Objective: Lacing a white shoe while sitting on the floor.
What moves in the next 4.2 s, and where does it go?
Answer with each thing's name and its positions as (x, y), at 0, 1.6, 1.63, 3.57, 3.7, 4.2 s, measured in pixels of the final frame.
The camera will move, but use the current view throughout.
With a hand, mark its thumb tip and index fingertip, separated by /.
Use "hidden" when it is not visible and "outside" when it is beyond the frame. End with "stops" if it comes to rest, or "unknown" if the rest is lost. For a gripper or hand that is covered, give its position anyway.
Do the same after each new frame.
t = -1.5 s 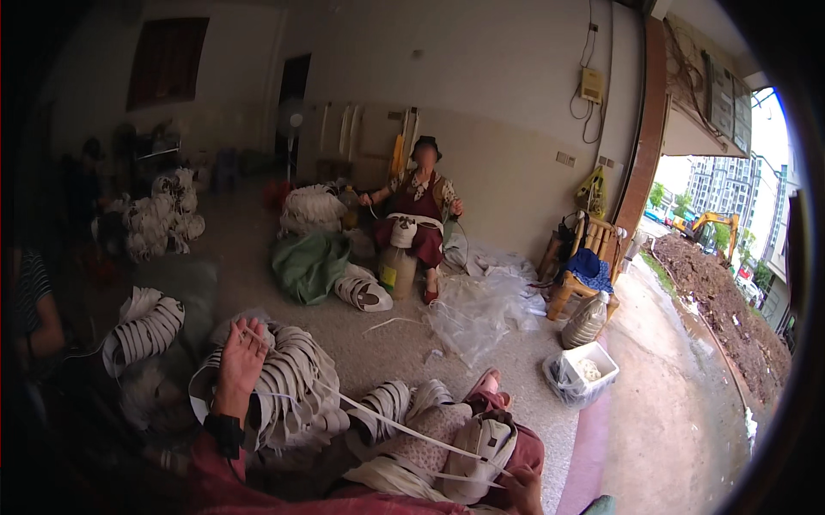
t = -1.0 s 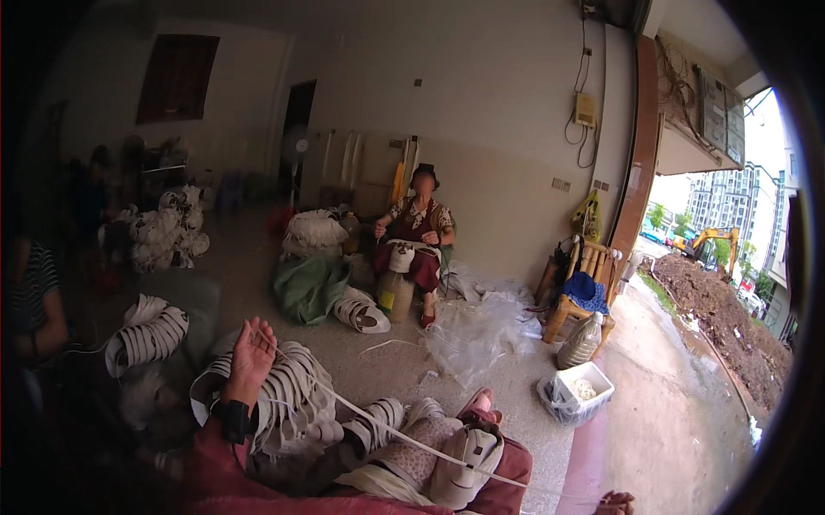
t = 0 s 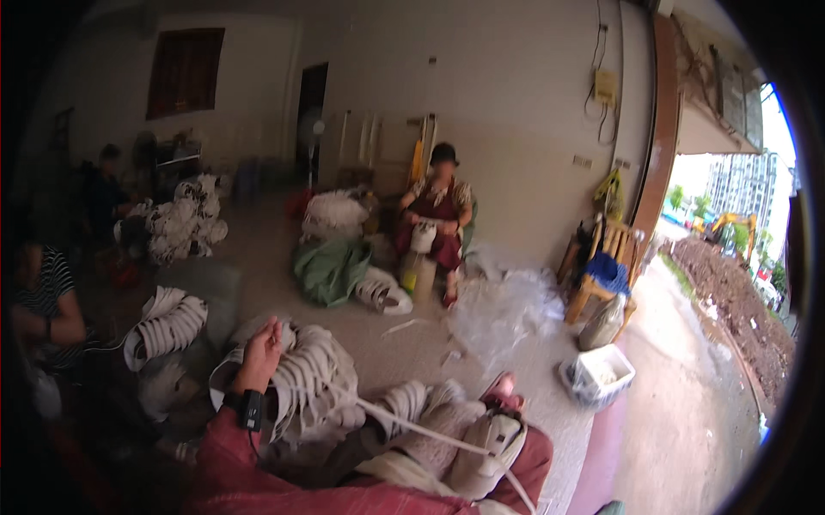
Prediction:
flat white shoelace: (436, 435) (500, 463) (500, 463) (498, 466) (496, 446) (474, 460)
left hand: (265, 325)/(269, 317) (500, 444)/(500, 444) (501, 446)/(501, 446) (499, 452)/(499, 447) (490, 427)/(492, 423) (469, 460)/(468, 469)
right hand: outside (531, 473)/(529, 470) (515, 472)/(513, 471) (501, 462)/(510, 456) (502, 463)/(510, 456) (498, 458)/(502, 450)

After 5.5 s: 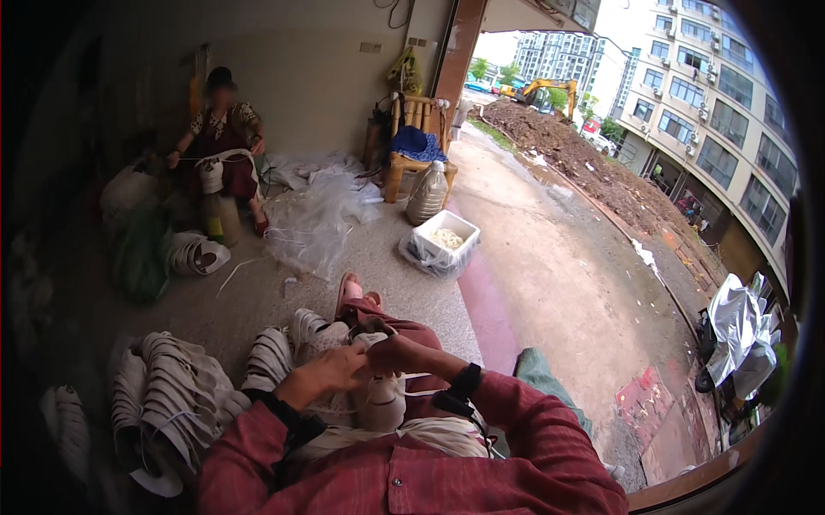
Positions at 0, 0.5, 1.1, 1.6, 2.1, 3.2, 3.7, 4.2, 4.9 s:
white sneaker: (380, 386) (380, 387) (385, 382) (382, 376) (374, 381) (373, 366) stops
flat white shoelace: (400, 379) (401, 378) (387, 345) (383, 362) (372, 358) (370, 350) stops
left hand: (365, 379)/(366, 364) (367, 378)/(365, 367) (380, 373)/(370, 364) (381, 371)/(370, 365) (375, 369)/(367, 363) (362, 341)/(367, 348) (366, 350)/(370, 356) stops
right hand: (375, 359)/(371, 364) (379, 367)/(376, 373) (399, 325)/(393, 327) (379, 331)/(379, 332) (377, 330)/(378, 331) (381, 340)/(375, 342) (377, 342)/(373, 344) stops

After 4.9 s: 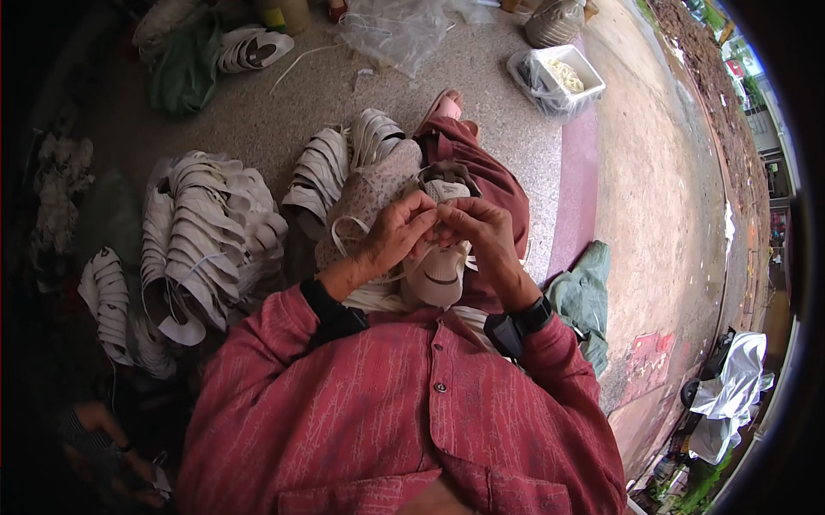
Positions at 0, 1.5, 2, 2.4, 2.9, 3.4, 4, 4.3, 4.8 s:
flat white shoelace: (437, 214) hidden (527, 203) (439, 237) (427, 236) (459, 245) stops
left hand: (434, 212)/(437, 217) (417, 258)/(436, 232) (453, 329)/(448, 336) (218, 171)/(229, 167) (291, 204)/(291, 202) (456, 229)/(463, 216) (454, 230)/(460, 224) (454, 233)/(459, 225) (459, 224)/(461, 221)

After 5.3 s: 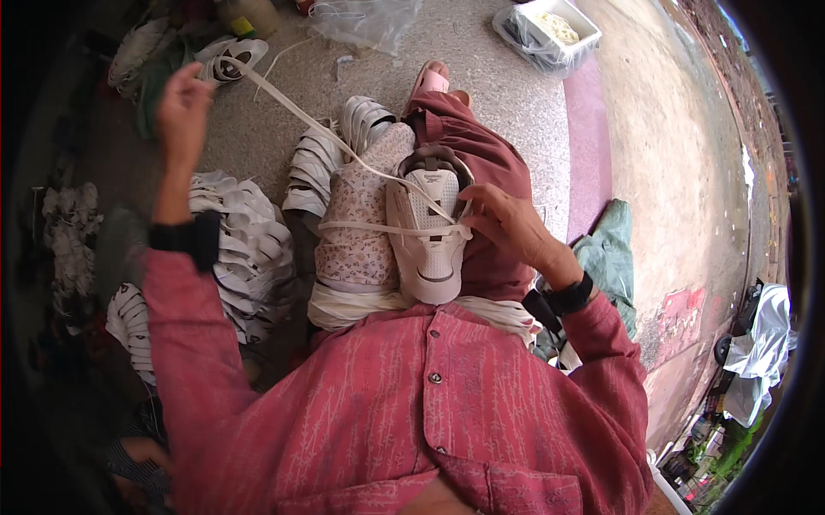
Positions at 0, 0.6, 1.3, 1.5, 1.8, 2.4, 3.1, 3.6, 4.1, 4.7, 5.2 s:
white sneaker: (429, 228) (431, 231) (431, 229) (428, 229) (430, 226) (432, 228) (432, 228) (432, 229) (429, 229) (419, 239) (413, 240)
flat white shoelace: (393, 180) (450, 227) (441, 220) (438, 203) (413, 231) (403, 229) (404, 236) (425, 237) (435, 231) (413, 238) (412, 241)
left hand: (213, 82)/(204, 65) (440, 221)/(427, 202) (430, 166)/(429, 175) (414, 125)/(411, 133) (355, 210)/(377, 224) (150, 221)/(155, 217) (313, 212)/(326, 204) (414, 235)/(414, 247) (417, 234)/(406, 235) (403, 230)/(421, 197) (413, 231)/(412, 214)
right hand: (473, 220)/(473, 202) (468, 240)/(470, 232) (484, 241)/(470, 190) (472, 236)/(460, 193) (450, 215)/(451, 207) (665, 252)/(660, 253) (457, 229)/(456, 224) (450, 234)/(455, 228) (444, 234)/(449, 231) (433, 222)/(430, 215) (437, 214)/(432, 207)

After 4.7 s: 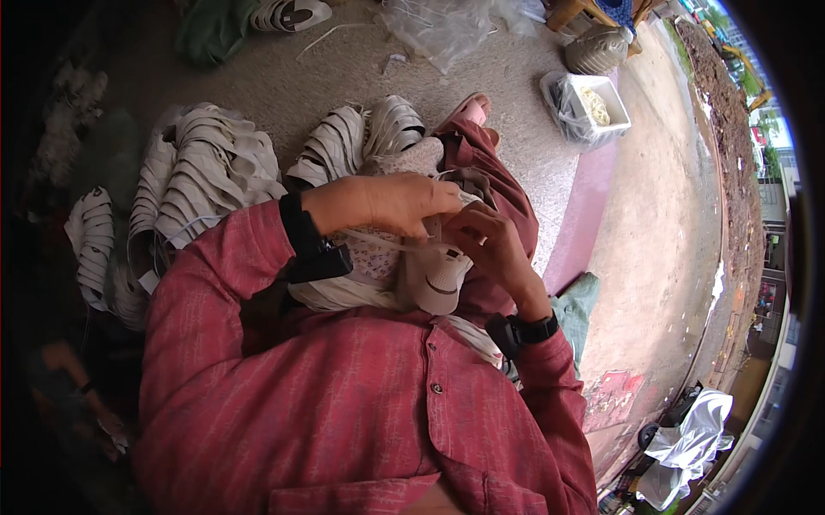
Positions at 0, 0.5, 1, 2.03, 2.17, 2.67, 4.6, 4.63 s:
flat white shoelace: (431, 246) (428, 248) (473, 236) (498, 235) (499, 243) (448, 232) (474, 246) (475, 246)
left hand: (422, 235)/(450, 212) (433, 240)/(438, 224) (442, 251)/(439, 236) (470, 318)/(489, 303) (457, 341)/(465, 333) (229, 134)/(240, 116) (471, 237)/(481, 226) (470, 237)/(480, 227)
right hand: (454, 238)/(454, 230) (458, 232)/(456, 224) (542, 185)/(525, 173) (648, 264)/(647, 254) (645, 274)/(644, 265) (621, 298)/(622, 282) (494, 245)/(499, 223) (493, 247)/(498, 222)

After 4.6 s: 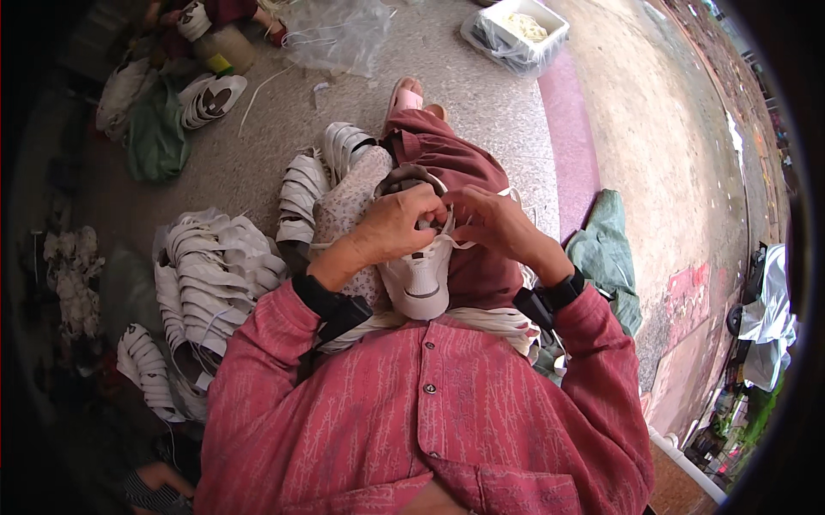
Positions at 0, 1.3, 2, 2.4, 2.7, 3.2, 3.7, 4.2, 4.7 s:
flat white shoelace: (442, 237) (396, 240) (356, 249) (388, 240) (394, 248) (399, 249) (403, 246) (395, 250) (423, 211)
left hand: (433, 231)/(438, 216) (360, 270)/(375, 265) (169, 259)/(173, 252) (199, 234)/(211, 226) (371, 234)/(373, 233) (388, 238)/(383, 241) (387, 232)/(379, 216) (387, 233)/(392, 215) (410, 250)/(400, 239)
right hand: (460, 229)/(453, 202) (444, 222)/(439, 205) (643, 181)/(636, 188) (553, 216)/(548, 217) (421, 243)/(414, 240) (417, 247)/(412, 243) (424, 242)/(418, 229) (410, 237)/(400, 229) (458, 152)/(445, 164)

